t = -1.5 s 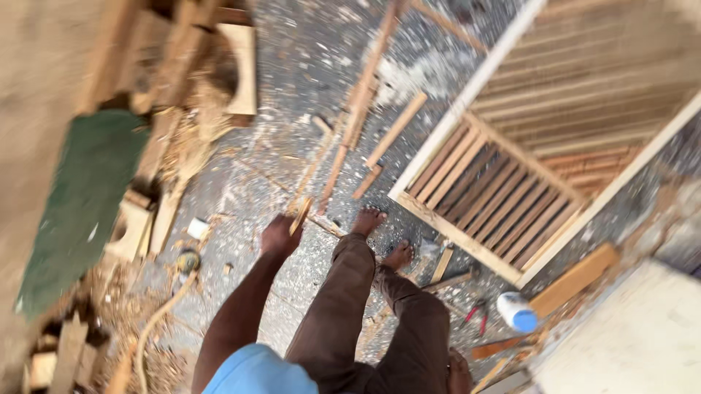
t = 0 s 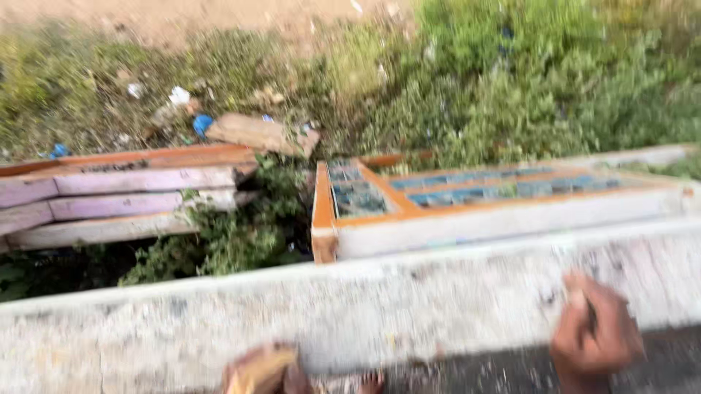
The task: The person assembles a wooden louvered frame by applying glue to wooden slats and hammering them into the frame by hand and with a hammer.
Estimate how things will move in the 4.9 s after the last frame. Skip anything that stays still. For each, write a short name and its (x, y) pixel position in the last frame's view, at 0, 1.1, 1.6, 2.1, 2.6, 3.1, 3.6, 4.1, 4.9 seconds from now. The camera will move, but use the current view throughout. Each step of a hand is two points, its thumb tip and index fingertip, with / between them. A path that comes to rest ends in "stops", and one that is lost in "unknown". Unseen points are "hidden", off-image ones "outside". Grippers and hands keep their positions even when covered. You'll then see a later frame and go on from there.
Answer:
short wooden offcut: (263, 370) outside outside outside (271, 274) (289, 238) (294, 299) (319, 282) (557, 390)
left hand: (272, 308)/(258, 296) outside outside outside (265, 290)/(263, 285) (283, 254)/(271, 244) (292, 312)/(281, 304) (311, 293)/(306, 289) (514, 368)/(527, 363)
right hand: (589, 287)/(584, 280) outside outside outside (463, 355)/(465, 335) (500, 238)/(489, 242) (462, 252)/(465, 233) (680, 386)/(687, 378) outside

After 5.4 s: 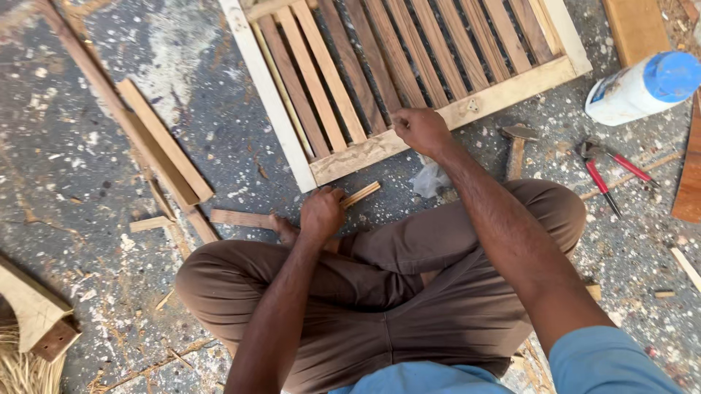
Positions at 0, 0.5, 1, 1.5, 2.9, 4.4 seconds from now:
short wooden offcut: (358, 196) (351, 217) stops
bunch of light and dark wooden slats: (334, 71) (334, 71) (334, 71) (334, 71) (311, 85) (334, 72)
left hand: (344, 200)/(344, 196) (327, 128)/(316, 124) (332, 121)/(311, 123) (334, 125)/(312, 125) (307, 141)/(305, 145) (307, 142)/(306, 146)
right hand: (395, 124)/(394, 113) (400, 121)/(398, 109) (357, 134)/(353, 114) (340, 138)/(343, 104) (318, 141)/(340, 105) (353, 123)/(370, 88)

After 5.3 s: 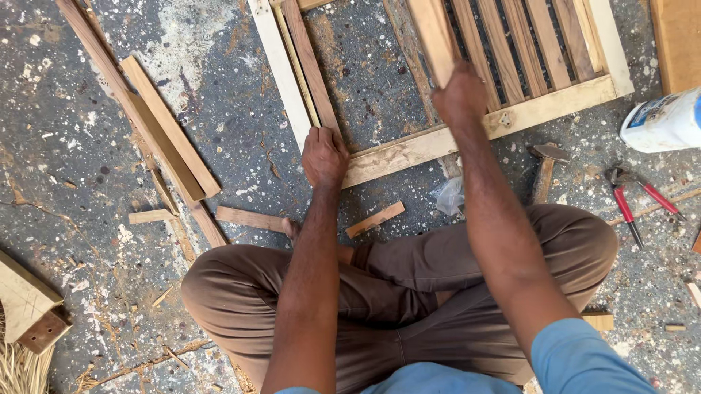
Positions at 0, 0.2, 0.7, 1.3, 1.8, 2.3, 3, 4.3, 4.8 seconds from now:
bunch of light and dark wooden slats: (434, 38) (435, 37) (427, 32) (441, 30) (458, 22) (459, 29) (427, 25) (641, 203) (637, 195)
left hand: (333, 133)/(331, 138) (333, 132)/(331, 139) (333, 133)/(331, 137) (332, 135)/(330, 138) (332, 132)/(330, 138) (332, 132)/(330, 138) (333, 132)/(330, 139) (346, 126)/(345, 132) (340, 130)/(337, 137)
right hand: (435, 91)/(459, 66) (446, 93)/(471, 64) (439, 98)/(469, 53) (447, 92)/(473, 56) (455, 83)/(483, 43) (453, 88)/(485, 48) (452, 93)/(468, 51) (609, 271)/(638, 241) (613, 248)/(632, 234)

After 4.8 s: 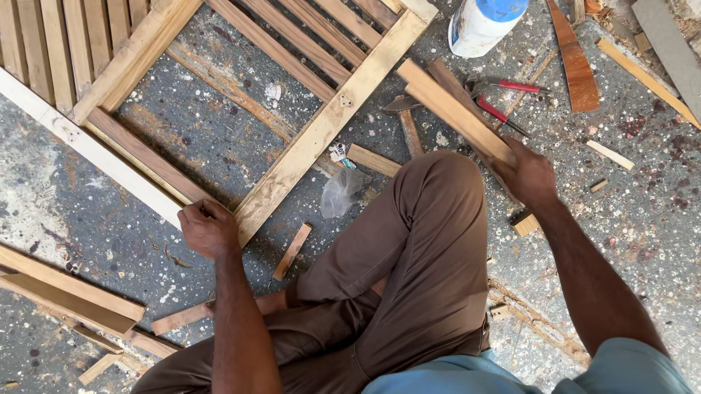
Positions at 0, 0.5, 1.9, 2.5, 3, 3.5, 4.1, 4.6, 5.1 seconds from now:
bunch of light and dark wooden slats: (462, 116) (447, 126) stops
bunch of brown wooden slats: (283, 44) (283, 44) (265, 39) (472, 105) (449, 113) stops
bunch of brown wooden slats: (342, 22) (342, 22) (342, 22) (342, 22) (342, 22) (332, 24) (344, 10) (334, 9) (378, 3)
right hand: (493, 162)/(503, 140) (472, 114)/(481, 97) (287, 83)/(293, 74) (507, 177)/(521, 153) (449, 119)/(460, 82) (344, 72)/(356, 25) (377, 40)/(379, 9) (381, 39)/(392, 13) (404, 32)/(419, 19)

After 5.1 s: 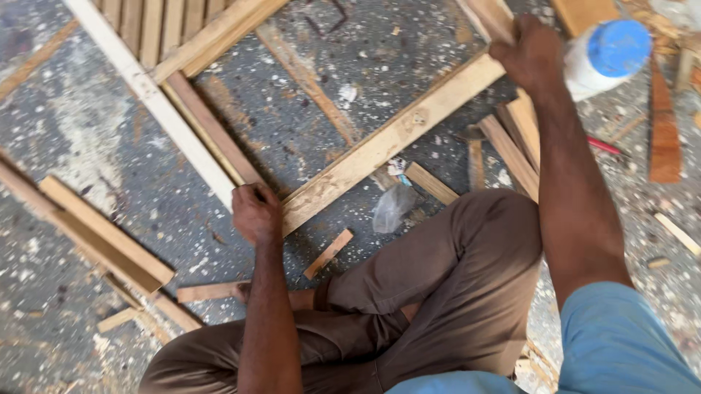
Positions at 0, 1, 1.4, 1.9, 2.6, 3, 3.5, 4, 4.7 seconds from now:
bunch of brown wooden slats: (490, 20) (549, 203) stops
white glue jar: (597, 63) (597, 63) (597, 63) (568, 51) (346, 275) (337, 313) (339, 324) (294, 305) (100, 225)
blue jar lid: (619, 47) (619, 47) (619, 47) (594, 22) (351, 285) (367, 309) (376, 316) (426, 316) (313, 119)
left hand: (260, 184)/(257, 193) (206, 191)/(201, 191) (255, 204)/(246, 199) (258, 197)/(250, 192) (371, 293)/(338, 231) (370, 324)/(352, 269) (364, 325)/(357, 278) (336, 303)/(281, 243) (156, 202)/(86, 212)

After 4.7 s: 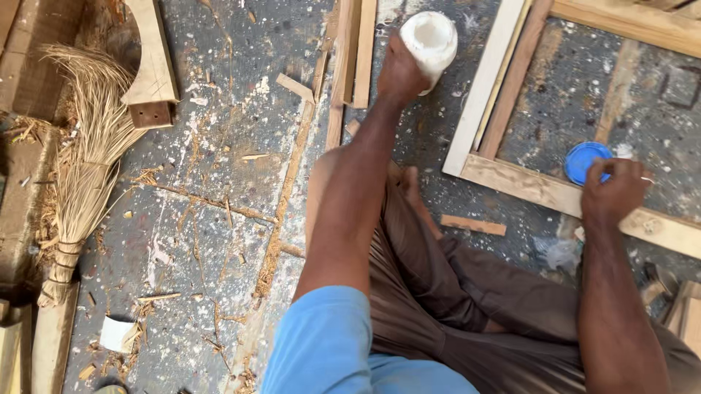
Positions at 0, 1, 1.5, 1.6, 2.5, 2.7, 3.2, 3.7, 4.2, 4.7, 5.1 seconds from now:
white glue jar: (426, 49) (423, 56) (423, 56) (423, 56) (467, 73) (502, 79) (542, 105) (537, 124) (522, 110) (477, 78) (427, 71)
thin wooden glue stick: (320, 74) (319, 43) (497, 141) (494, 154) (555, 134) (557, 132) (551, 142) (533, 152) (545, 138) (546, 152) (602, 141)
left hand: (430, 75)/(394, 25) (319, 52)/(326, 50) (478, 138)/(479, 138) (477, 142)/(478, 142) (453, 103)/(450, 40) (474, 114)/(489, 46) (501, 148)/(548, 91) (490, 166)/(548, 113) (490, 142)/(526, 78) (473, 116)/(454, 47) (440, 100)/(409, 65)
right hand: (602, 169)/(604, 176) (608, 157)/(605, 158) (523, 160)/(537, 132) (520, 160)/(526, 139) (585, 158)/(592, 148) (596, 162)/(610, 149) (563, 156)/(582, 150) (545, 154)/(554, 153) (602, 156)/(592, 147) (596, 168)/(590, 160) (639, 167)/(634, 157)

